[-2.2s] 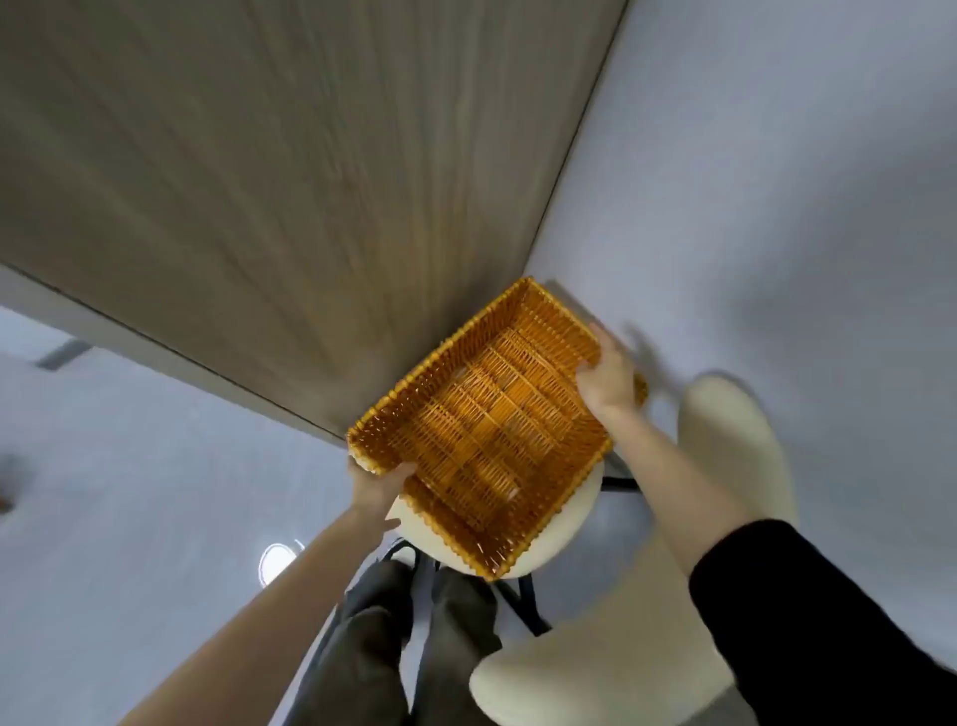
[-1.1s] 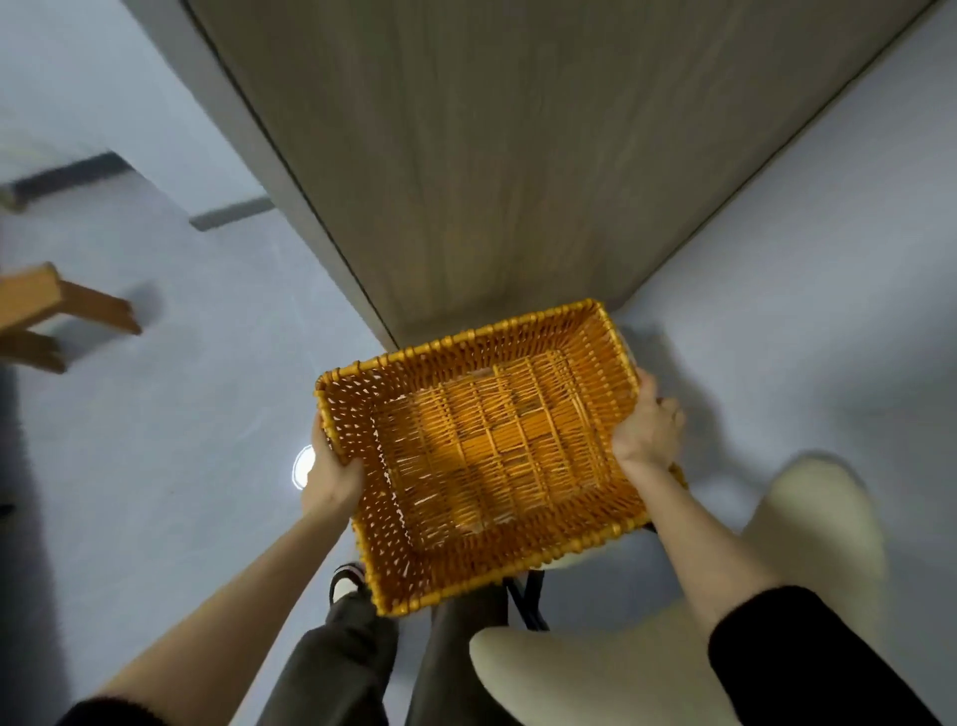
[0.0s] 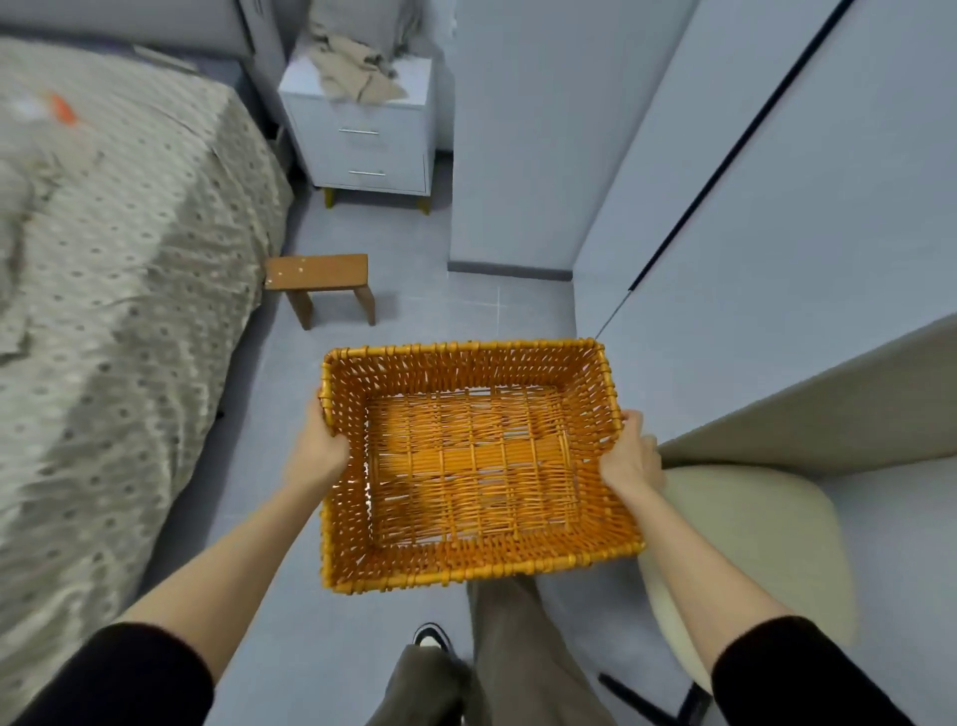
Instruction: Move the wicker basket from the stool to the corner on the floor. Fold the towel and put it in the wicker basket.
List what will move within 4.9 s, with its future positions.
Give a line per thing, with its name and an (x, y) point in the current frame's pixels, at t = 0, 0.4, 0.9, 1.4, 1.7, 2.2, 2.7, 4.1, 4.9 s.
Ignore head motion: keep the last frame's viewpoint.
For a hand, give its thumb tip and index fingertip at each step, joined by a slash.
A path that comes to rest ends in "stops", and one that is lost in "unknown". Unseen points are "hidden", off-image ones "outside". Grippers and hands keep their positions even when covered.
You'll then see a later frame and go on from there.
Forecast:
orange wicker basket: (476, 461) (472, 373) (484, 305) (491, 305) (492, 321) (492, 330) (494, 327) (500, 321) (500, 321)
left hand: (360, 414)/(340, 386) (380, 284)/(361, 264) (410, 198)/(393, 177) (435, 208)/(425, 194) (441, 245)/(435, 228) (448, 268)/(442, 253) (450, 268)/(444, 256) (409, 69)/(411, 65) outside
right hand: (604, 435)/(620, 420) (585, 316)/(597, 302) (572, 228)/(586, 219) (571, 240)/(580, 230) (560, 272)/(569, 264) (546, 285)/(561, 283) (543, 284)/(558, 281) (473, 67)/(464, 61) outside

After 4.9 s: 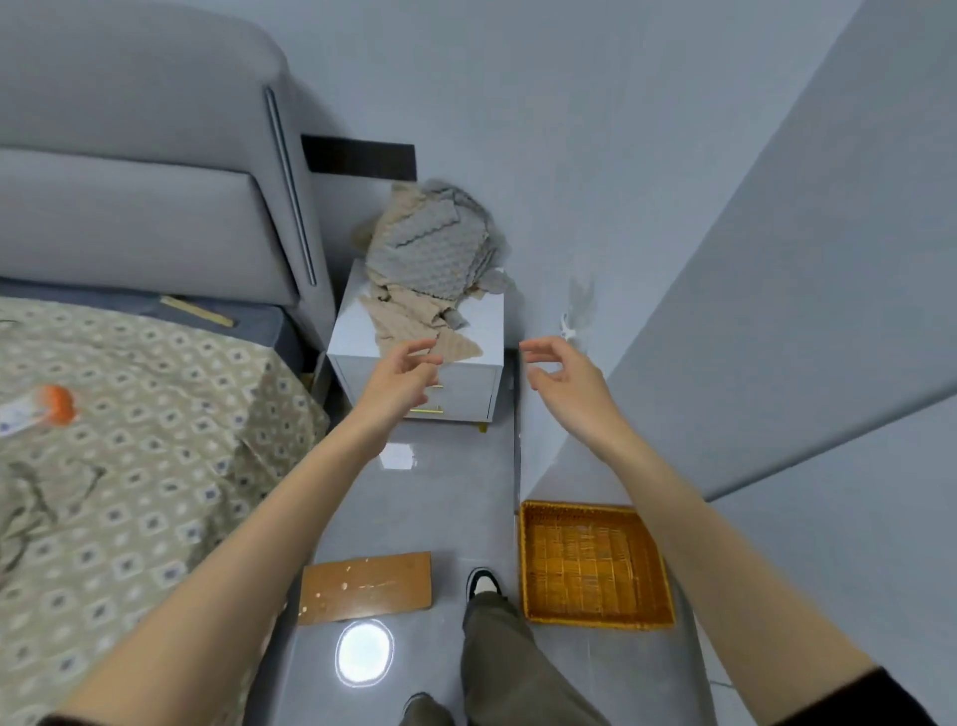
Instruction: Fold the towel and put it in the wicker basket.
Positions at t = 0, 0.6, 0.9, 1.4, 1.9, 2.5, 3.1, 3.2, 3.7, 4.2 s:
beige textured towel: (422, 332) (422, 332) (422, 332) (422, 332) (422, 332) (407, 338) (402, 338) (400, 338) (397, 332) (396, 359)
left hand: (430, 363)/(436, 338) (426, 238)/(425, 220) (405, 220)/(406, 206) (377, 237)/(382, 228) (395, 302)/(404, 294) (396, 307)/(403, 298) (381, 329)/(390, 315) (378, 326)/(384, 320) (361, 287)/(358, 286) (363, 295)/(365, 295)
right hand: (535, 362)/(522, 340) (506, 255)/(496, 239) (477, 235)/(470, 220) (427, 248)/(424, 241) (415, 310)/(410, 303) (416, 314)/(411, 305) (410, 341)/(418, 333) (413, 337)/(418, 338) (446, 303)/(441, 302) (447, 315)/(455, 313)

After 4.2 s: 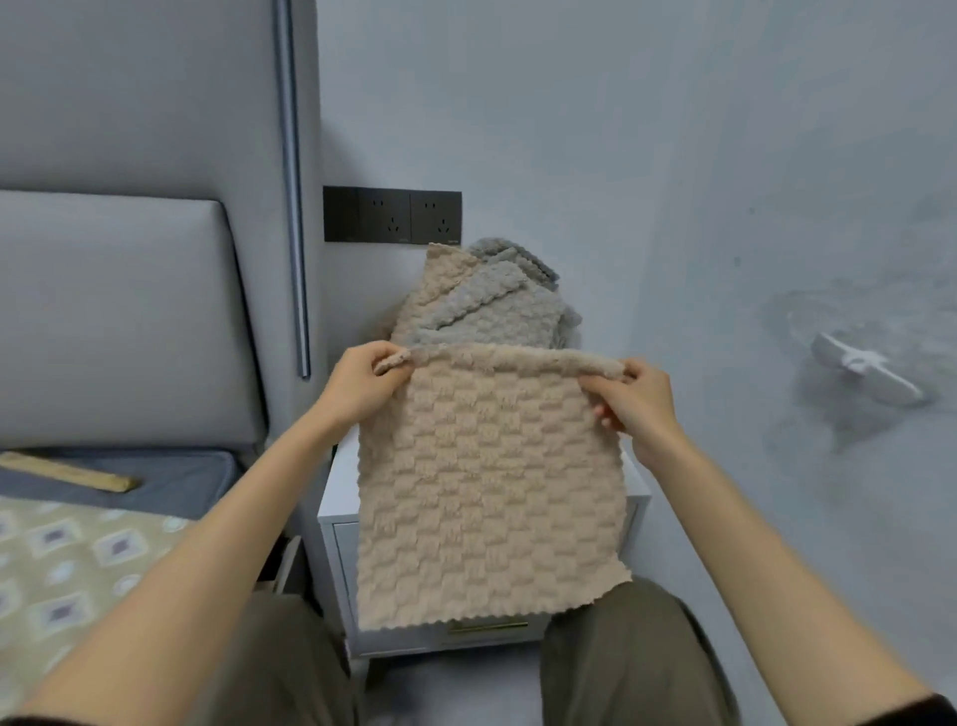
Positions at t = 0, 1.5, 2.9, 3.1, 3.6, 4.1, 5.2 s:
beige textured towel: (493, 482) (481, 474) (541, 480) (576, 479) (575, 471) (578, 455) (595, 461)
left hand: (413, 362)/(416, 364) (393, 488)/(406, 480) (499, 457)/(475, 468) (531, 468)/(514, 475) (543, 471)/(539, 437) (530, 499)/(537, 477) (566, 465)/(537, 484)
right hand: (580, 379)/(595, 376) (589, 486)/(568, 481) (625, 423)/(619, 424) (631, 411)/(623, 416) (618, 422)/(605, 399) (560, 548)/(568, 504) (629, 493)/(650, 514)

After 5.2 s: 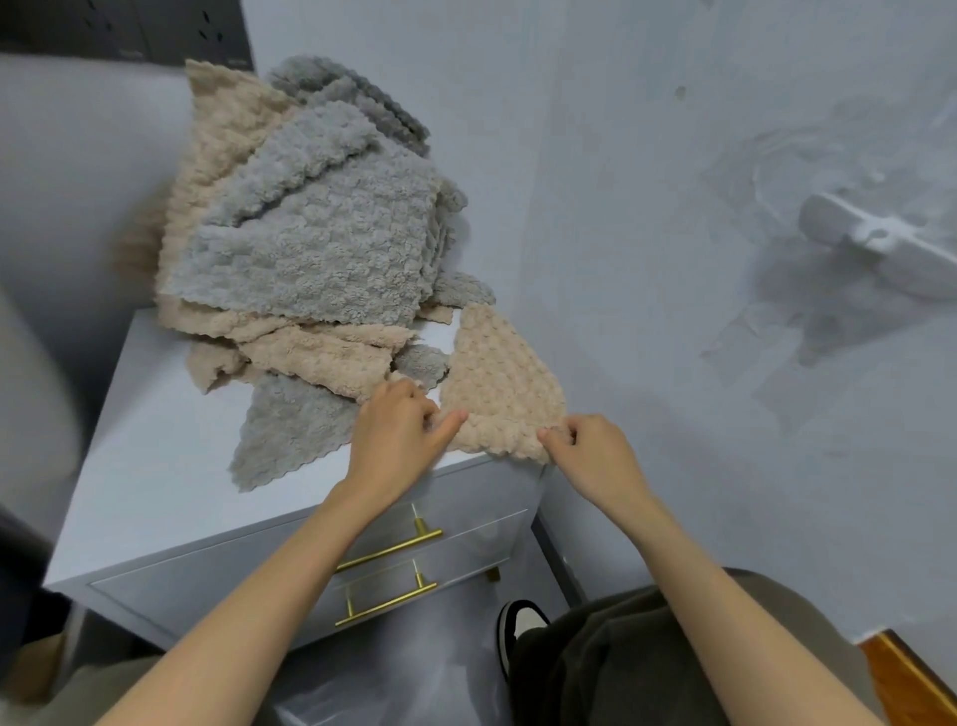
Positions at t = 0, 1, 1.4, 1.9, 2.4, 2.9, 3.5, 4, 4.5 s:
beige textured towel: (499, 389) (502, 388) (501, 388) (501, 384) (508, 386) (504, 401) (501, 396) (504, 403) (498, 423)
left hand: (464, 410)/(427, 439) (475, 434)/(474, 435) (467, 402)/(449, 408) (474, 440)/(501, 419) (465, 419)/(487, 394) (461, 401)/(452, 395) (473, 430)/(487, 404) (462, 417)/(469, 405) (449, 402)/(434, 413)
right hand: (546, 430)/(574, 455) (569, 415)/(552, 412) (566, 404)/(568, 404) (560, 439)/(532, 418) (566, 419)/(546, 403) (559, 411)/(564, 410) (554, 449)/(527, 407) (565, 421)/(546, 407) (549, 407)/(558, 429)

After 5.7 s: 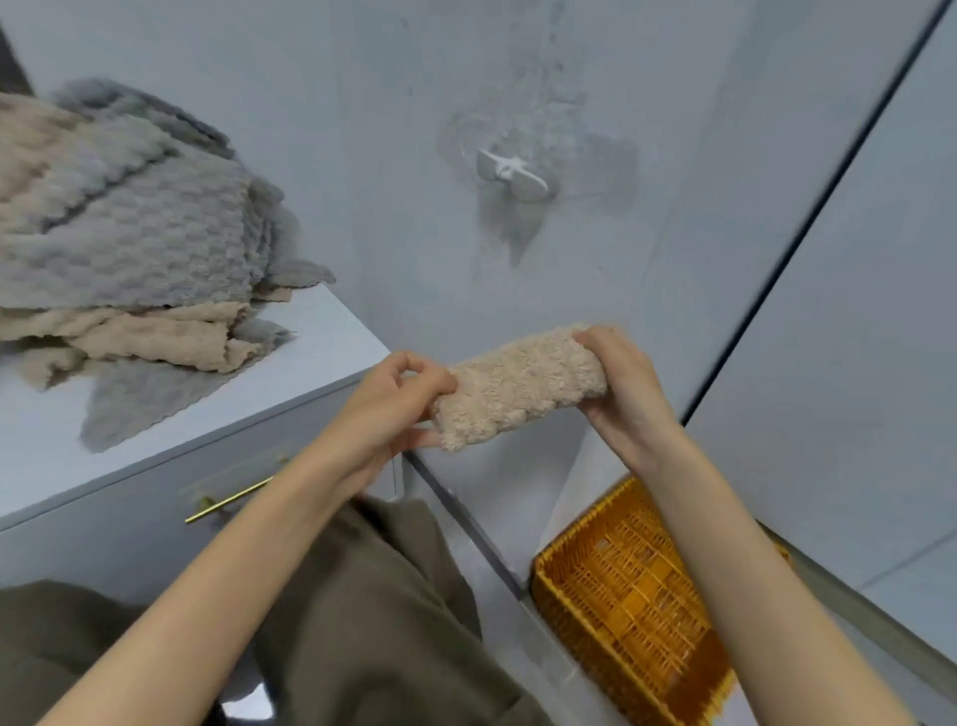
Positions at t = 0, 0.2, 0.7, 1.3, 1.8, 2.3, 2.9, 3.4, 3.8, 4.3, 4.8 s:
beige textured towel: (517, 386) (605, 441) (638, 534) (588, 585) (576, 582) (582, 578) (577, 574) (577, 574) hidden hidden hidden
beige textured towel: (157, 337) (157, 337) (157, 337) (157, 337) (157, 337) (157, 337) (157, 337) (157, 337) (157, 337) (163, 315) (227, 340)
left hand: (454, 380)/(447, 377) (557, 437)/(567, 428) (604, 535)/(608, 531) (555, 572)/(559, 554) (552, 564)/(557, 548) (561, 543)/(568, 532) (515, 440)/(527, 434) (202, 382)/(218, 362) (142, 408)/(135, 381) (160, 385)/(151, 366) (191, 366)/(153, 288)
right hand: (568, 334)/(576, 340) (648, 387)/(645, 391) (640, 526)/(635, 522) (586, 577)/(594, 581) (569, 571)/(601, 581) (602, 579)/(607, 574) (572, 463)/(557, 444) (317, 357)/(301, 349) (225, 377)/(227, 346) (207, 293)/(208, 297) (279, 307)/(274, 312)

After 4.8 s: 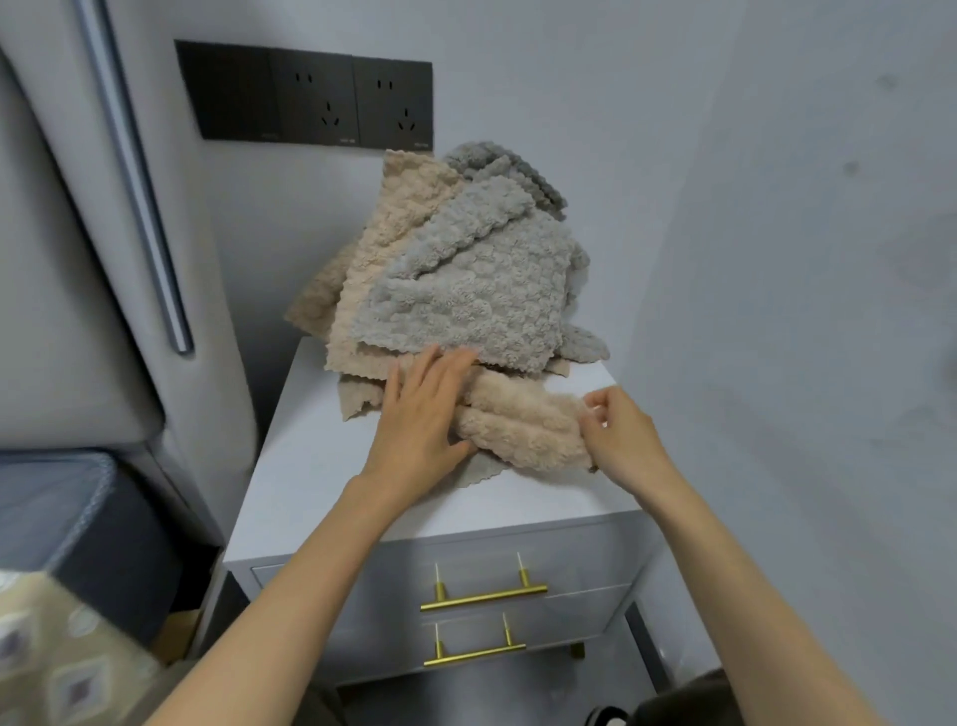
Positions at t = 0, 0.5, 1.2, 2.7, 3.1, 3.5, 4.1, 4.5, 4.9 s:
beige textured towel: (516, 419) (579, 392) (552, 456) (550, 443) (527, 456) (550, 444) (539, 437) (538, 436) (537, 427)
left hand: (478, 441)/(475, 352) (460, 410)/(464, 347) (484, 433)/(473, 387) (448, 364)/(436, 362) (425, 414)/(423, 396) (430, 362)/(421, 391) (464, 418)/(429, 440) (457, 470)/(428, 487) (442, 399)/(424, 416)
right hand: (586, 404)/(579, 407) (682, 364)/(673, 357) (582, 466)/(617, 451) (712, 407)/(707, 389) (684, 431)/(697, 419) (716, 382)/(724, 385) (662, 432)/(681, 428) (665, 430)/(668, 438) (669, 439)/(676, 446)

